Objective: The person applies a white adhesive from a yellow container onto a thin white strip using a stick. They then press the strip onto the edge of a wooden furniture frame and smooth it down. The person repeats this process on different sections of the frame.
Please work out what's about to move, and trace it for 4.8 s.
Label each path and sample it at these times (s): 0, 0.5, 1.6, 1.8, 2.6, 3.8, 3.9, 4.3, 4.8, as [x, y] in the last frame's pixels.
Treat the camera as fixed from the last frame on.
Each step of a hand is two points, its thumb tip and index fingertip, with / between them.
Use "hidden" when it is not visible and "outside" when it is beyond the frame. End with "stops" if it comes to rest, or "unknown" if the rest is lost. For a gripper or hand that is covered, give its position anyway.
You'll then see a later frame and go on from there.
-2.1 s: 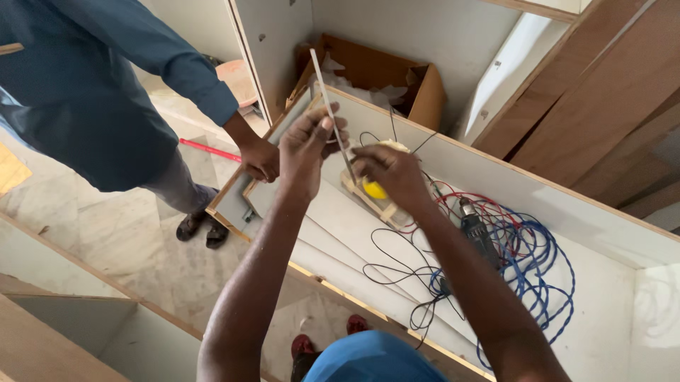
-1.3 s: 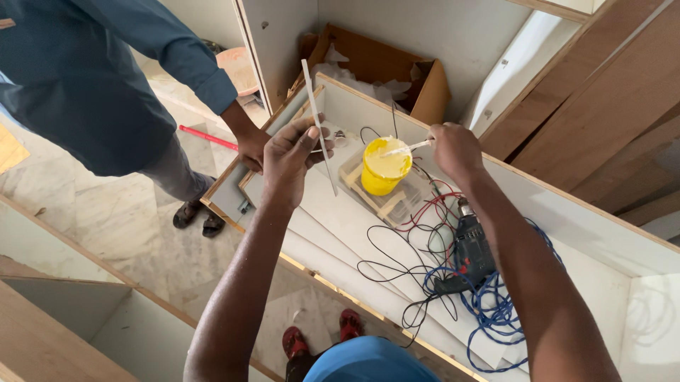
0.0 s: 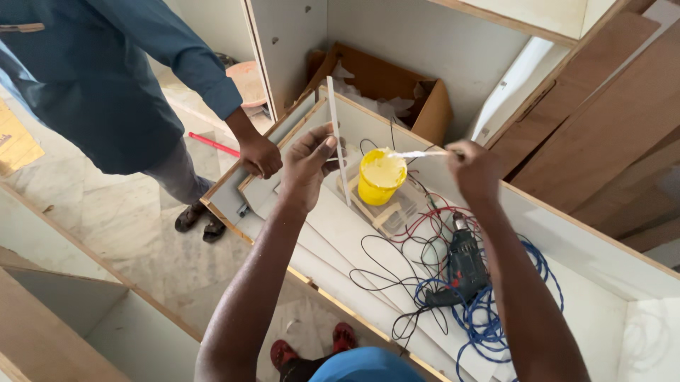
thin white edging strip with gold face: [338, 141] [381, 148] [377, 154] [375, 158] [370, 149] [364, 114] [366, 114] [367, 115] [371, 123]
glue-coated applicator stick: [421, 154] [447, 147] [453, 124] [461, 122] [522, 85] [493, 164] [496, 165] [540, 188] [462, 82]
left hand: [330, 140]/[336, 129] [368, 144]/[383, 127] [364, 149]/[381, 129] [363, 154]/[381, 133] [355, 148]/[374, 127] [345, 117]/[365, 95] [349, 117]/[368, 94] [348, 117]/[369, 93] [354, 125]/[374, 92]
right hand: [451, 154]/[451, 150] [516, 196]/[510, 184] [524, 184]/[522, 173] [525, 183]/[524, 172] [539, 173]/[534, 169] [466, 249]/[452, 221] [466, 252]/[452, 223] [467, 252]/[462, 241] [489, 153]/[495, 146]

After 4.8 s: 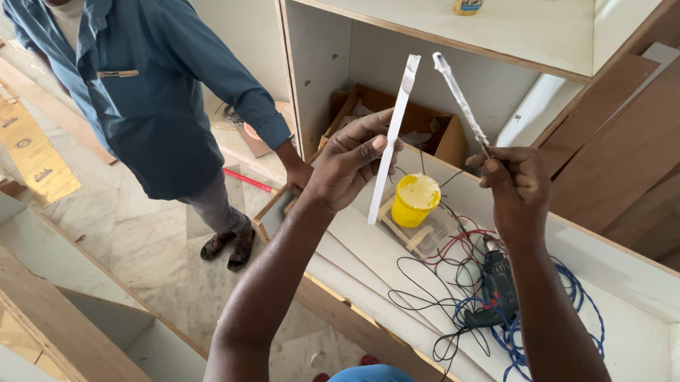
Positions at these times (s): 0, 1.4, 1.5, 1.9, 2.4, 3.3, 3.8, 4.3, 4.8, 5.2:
thin white edging strip with gold face: [392, 139] [392, 128] [393, 127] [392, 120] [394, 123] [384, 109] [379, 106] [371, 101] [393, 125] [391, 114]
glue-coated applicator stick: [463, 106] [434, 130] [433, 125] [420, 142] [424, 137] [413, 156] [411, 173] [416, 203] [427, 162] [421, 172]
left hand: [379, 140]/[394, 115] [381, 132]/[393, 103] [381, 131]/[393, 103] [380, 124]/[389, 95] [383, 125]/[396, 97] [375, 116]/[388, 93] [372, 113]/[384, 89] [365, 107]/[377, 87] [384, 127]/[400, 112] [379, 111]/[400, 99]
right hand: [490, 161]/[495, 156] [463, 177]/[465, 171] [460, 177]/[461, 171] [442, 190]/[444, 185] [449, 184]/[455, 178] [439, 204]/[441, 200] [436, 214]/[439, 210] [450, 235]/[453, 232] [465, 199]/[464, 195] [463, 203]/[463, 195]

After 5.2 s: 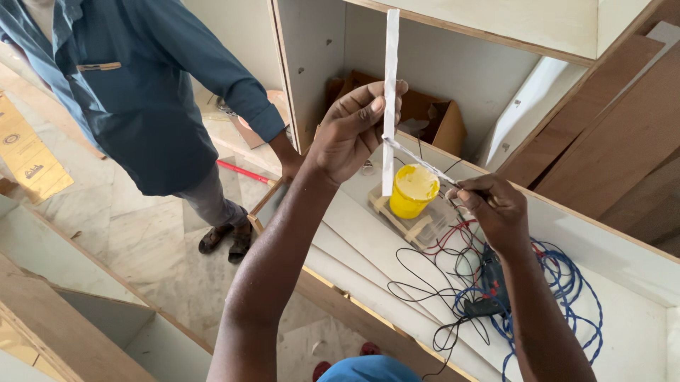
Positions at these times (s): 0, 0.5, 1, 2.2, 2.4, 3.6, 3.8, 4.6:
thin white edging strip with gold face: [390, 103] [386, 79] [402, 80] [406, 102] [396, 102] [373, 121] [392, 125] [410, 139]
glue-coated applicator stick: [422, 163] [431, 179] [437, 133] [449, 126] [467, 119] [473, 130] [478, 130] [475, 173]
left hand: [379, 100]/[400, 88] [377, 77]/[394, 60] [391, 79]/[412, 64] [393, 103]/[412, 88] [386, 102]/[401, 85] [367, 124]/[375, 109] [384, 127]/[395, 113] [374, 119]/[389, 99]
right hand: [464, 193]/[465, 186] [467, 205]/[467, 199] [479, 164]/[478, 159] [479, 173]/[478, 169] [486, 173]/[485, 169] [497, 163]/[498, 159] [475, 190]/[464, 192] [422, 206]/[427, 203]

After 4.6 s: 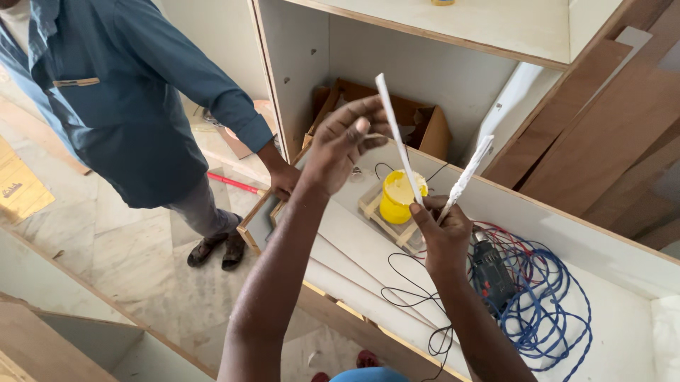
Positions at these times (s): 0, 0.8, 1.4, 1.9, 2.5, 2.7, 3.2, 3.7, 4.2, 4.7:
thin white edging strip with gold face: [399, 141] [381, 167] [383, 168] [378, 163] [339, 147] [350, 158] [303, 167] [366, 194] [573, 326] outside
glue-coated applicator stick: [464, 180] [412, 151] [418, 175] [412, 163] [441, 184] [433, 189] [420, 201] [420, 201] [420, 201] hidden
left hand: [362, 123]/[377, 102] [362, 112]/[381, 105] [365, 110]/[383, 104] [361, 107]/[377, 101] [311, 100]/[325, 91] [324, 109]/[339, 100] [266, 120]/[284, 106] [344, 152]/[355, 141] [583, 279]/[593, 273] outside
right hand: [414, 207]/[420, 204] [452, 173]/[447, 172] [453, 192]/[450, 189] [451, 177]/[450, 172] [476, 198]/[476, 196] [452, 189]/[457, 190] [345, 192]/[348, 192] [386, 315]/[389, 323] outside outside

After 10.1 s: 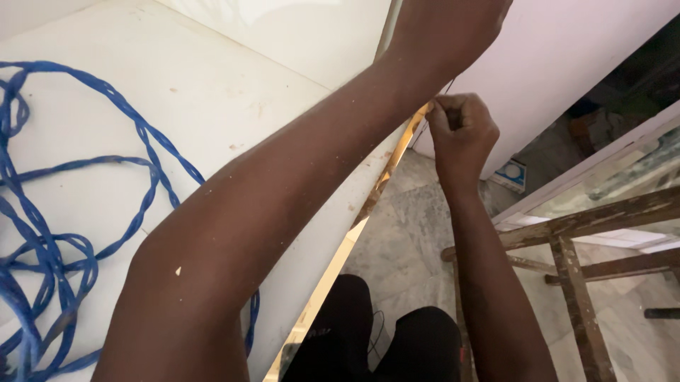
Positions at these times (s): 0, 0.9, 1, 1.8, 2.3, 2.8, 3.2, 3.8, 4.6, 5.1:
thin white edging strip with gold face: [437, 97] [448, 81] [446, 82] [450, 84] [455, 35] [449, 58] [448, 64] [443, 66] [468, 32] hidden
right hand: [433, 102]/[439, 108] [436, 106]/[442, 106] [436, 106]/[442, 107] [442, 105]/[447, 105] [462, 101]/[463, 105] [457, 103]/[458, 105] [455, 100]/[456, 103] [455, 93]/[458, 90] [456, 98]/[457, 95] [352, 175]/[355, 176]

